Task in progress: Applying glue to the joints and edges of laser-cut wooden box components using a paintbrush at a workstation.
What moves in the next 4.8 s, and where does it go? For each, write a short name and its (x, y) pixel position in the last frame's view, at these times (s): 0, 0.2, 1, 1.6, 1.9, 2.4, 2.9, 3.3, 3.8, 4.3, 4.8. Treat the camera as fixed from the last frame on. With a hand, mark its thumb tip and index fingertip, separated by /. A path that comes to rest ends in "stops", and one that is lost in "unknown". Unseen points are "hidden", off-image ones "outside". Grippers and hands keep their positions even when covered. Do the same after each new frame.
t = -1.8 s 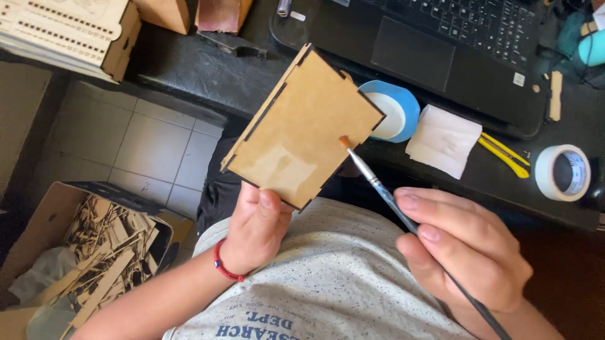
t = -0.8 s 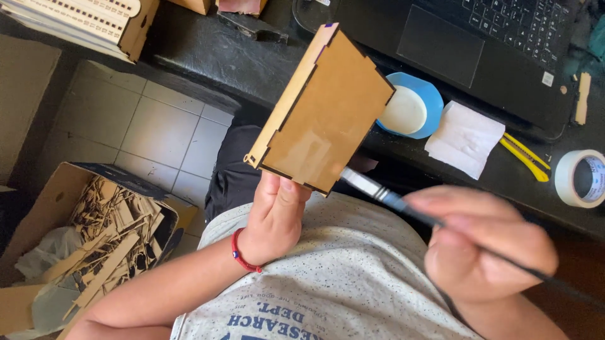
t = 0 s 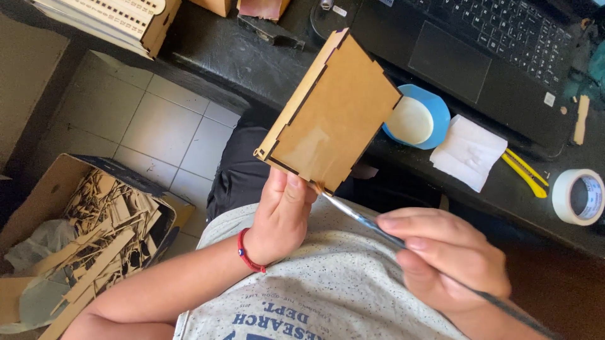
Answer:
laser-cut wooden box: (329, 111) (332, 111) (335, 114) (340, 120) (339, 122) (338, 125) (363, 151) (365, 157) (371, 161) (382, 178) (380, 182)
black-handled paintbrush: (430, 264) (459, 230) (470, 223) (429, 244) (443, 221) (438, 258) (456, 257) (436, 283) (445, 292) (462, 254) (493, 225)
left hand: (296, 176)/(310, 141) (298, 177)/(315, 136) (300, 178)/(318, 134) (303, 180)/(322, 140) (302, 182)/(327, 149) (301, 181)/(324, 145) (319, 193)/(348, 159) (315, 186)/(349, 157) (318, 189)/(353, 162) (324, 198)/(358, 174) (324, 202)/(360, 175)
right hand: (403, 258)/(414, 244) (439, 223)/(447, 208) (463, 223)/(482, 208) (397, 239)/(408, 219) (428, 221)/(446, 207) (402, 246)/(415, 228) (384, 241)/(399, 214) (398, 292)/(406, 265) (398, 305)/(412, 268) (423, 272)/(432, 231) (432, 222)/(447, 193)

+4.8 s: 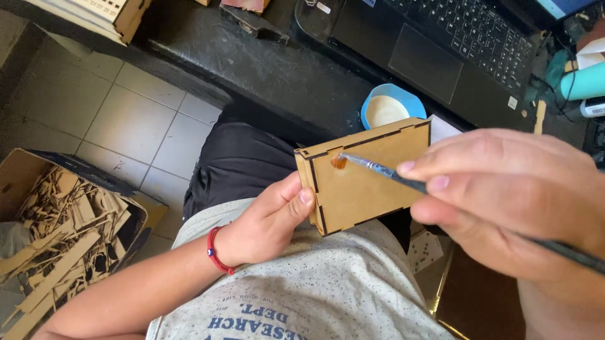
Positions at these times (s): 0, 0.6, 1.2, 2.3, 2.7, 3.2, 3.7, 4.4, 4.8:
laser-cut wooden box: (364, 176) (362, 172) (367, 171) (359, 142) (353, 131) (357, 130) (359, 133) (426, 87) (427, 113)
black-handled paintbrush: (473, 212) (473, 161) (444, 254) (459, 241) (403, 269) (449, 241) (424, 267) (415, 130) (439, 160)
left hand: (310, 195)/(344, 170) (303, 192)/(341, 168) (300, 185)/(338, 165) (307, 186)/(331, 153) (312, 182)/(331, 154) (316, 183)/(340, 153) (318, 184)/(341, 148) (321, 105)/(352, 91) (364, 132)/(360, 111)
right hand: (417, 212)/(430, 184) (452, 159)/(468, 150) (402, 242)/(412, 217) (446, 219)/(431, 202) (382, 268)/(370, 235) (431, 233)/(419, 220) (396, 265)/(387, 234) (434, 124)/(404, 125) (440, 148)/(420, 157)

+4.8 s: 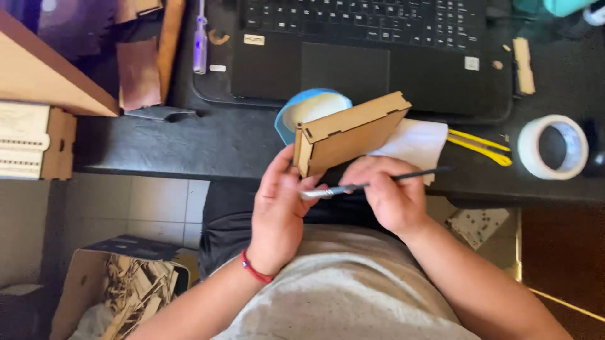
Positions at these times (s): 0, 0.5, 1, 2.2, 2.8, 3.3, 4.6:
laser-cut wooden box: (350, 135) (348, 129) (129, 105) (269, 172) (280, 196) (281, 181) (229, 208)
black-handled paintbrush: (373, 184) (449, 93) (367, 102) (356, 177) (318, 170) (362, 141) (442, 211)
blue glue bowl: (312, 111) (312, 111) (314, 119) hidden hidden (318, 166) (318, 166)
left hand: (292, 179)/(292, 149) (320, 178)/(302, 148) (122, 187)/(86, 173) (210, 205)/(240, 197) (247, 218)/(314, 239) (223, 228)/(268, 226) (210, 285)/(227, 229)
right hand: (369, 172)/(355, 186) (428, 84)/(405, 76) (344, 100)/(339, 78) (312, 185)/(300, 145) (270, 171)/(268, 127) (325, 148)/(299, 117) (552, 241)/(463, 175)

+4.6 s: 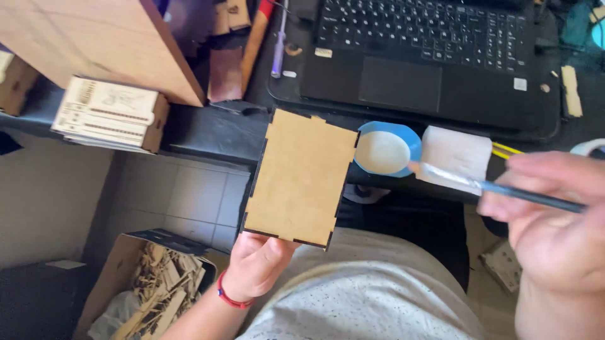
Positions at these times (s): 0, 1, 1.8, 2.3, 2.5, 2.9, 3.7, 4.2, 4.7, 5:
laser-cut wooden box: (301, 179) (325, 184) (329, 184) (323, 183) (328, 184) (315, 187) (314, 168) (315, 170) (313, 176) (314, 177)
black-handled paintbrush: (501, 189) (467, 228) (364, 298) (420, 210) (340, 304) (425, 271) (425, 292) (426, 319) (390, 307) (476, 245)
left hand: (280, 242)/(295, 198) (315, 240)/(309, 197) (313, 237)/(312, 190) (310, 236)/(315, 186) (315, 238)/(314, 185) (298, 242)/(314, 198) (301, 223)/(300, 181) (295, 232)/(300, 177) stops
right hand: outside/(521, 162) (419, 206)/(415, 201) (340, 284)/(342, 267) (363, 216)/(358, 199) (335, 306)/(326, 286) (412, 317)/(386, 274) (371, 267)/(369, 259) (381, 305)/(374, 288) (370, 301)/(365, 285) (427, 202)/(423, 195)

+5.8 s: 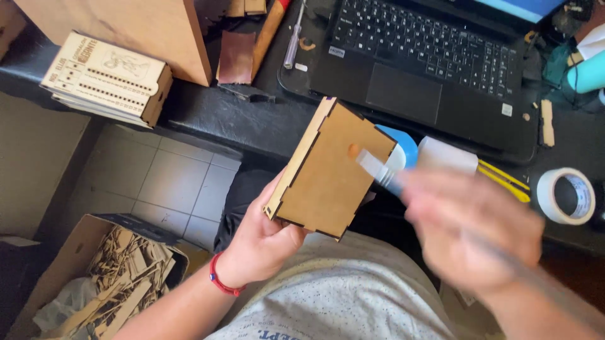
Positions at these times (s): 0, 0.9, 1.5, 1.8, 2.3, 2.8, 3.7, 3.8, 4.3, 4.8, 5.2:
laser-cut wooden box: (329, 170) (322, 170) (303, 178) (339, 189) (347, 183) (352, 183) (337, 173) (338, 171) (330, 159) (341, 183) (338, 195)
black-handled paintbrush: (468, 236) (399, 285) (543, 252) (543, 269) (510, 223) (493, 223) (551, 228) (524, 262) (433, 304) (545, 191) (466, 217)
left hand: (307, 221)/(316, 166) (303, 219)/(305, 162) (290, 202)/(296, 152) (294, 206)/(301, 156) (306, 207)/(314, 162) (310, 231)/(321, 183) (310, 225)/(317, 178) (310, 225)/(316, 179) (314, 220)/(314, 181) (305, 233)/(310, 177) (295, 238)/(316, 198)
right hand: (402, 214)/(400, 203) (372, 285)/(367, 264) (543, 222)/(549, 232) (579, 313)/(533, 273) (460, 221)/(442, 188) (443, 212)/(444, 174) (525, 216)/(505, 204) (490, 247)/(473, 226) (402, 295)/(402, 280) (565, 206)/(534, 191) (446, 217)/(429, 184)

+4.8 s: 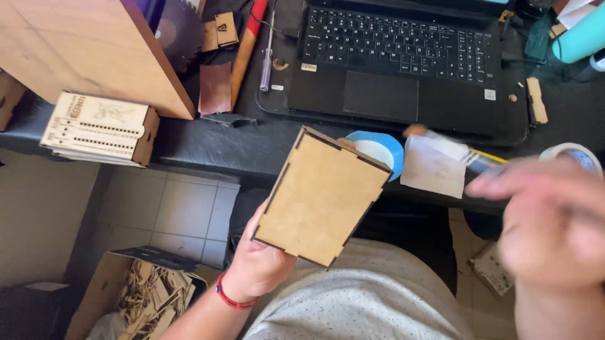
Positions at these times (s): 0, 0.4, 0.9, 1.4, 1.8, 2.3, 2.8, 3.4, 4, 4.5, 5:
laser-cut wooden box: (321, 196) (325, 207) (352, 210) (306, 215) (303, 216) (304, 225) (325, 203) (293, 219) (294, 226) (295, 213) (369, 203)
black-handled paintbrush: (515, 179) (443, 215) (460, 225) (386, 253) (419, 233) (393, 232) (398, 230) (423, 247) (454, 267) (384, 230) (415, 225)
left hand: (289, 251)/(293, 194) (287, 255)/(304, 213) (297, 230)/(309, 191) (231, 182)/(295, 160) (227, 188)/(291, 159) (229, 193)/(292, 165) (301, 253)/(301, 184) (233, 191)/(333, 185) (232, 202)/(337, 186) (277, 244)/(300, 178) (365, 296)/(339, 177)
right hand: (535, 194)/(507, 180) (422, 218)/(405, 186) (410, 248)/(430, 226) (365, 265)/(366, 273) (385, 255)/(398, 258) (359, 251)/(375, 232) (352, 246)/(382, 263) (492, 286)/(479, 260) (420, 293)/(426, 274) (354, 288)/(366, 223) (376, 239)/(377, 190)

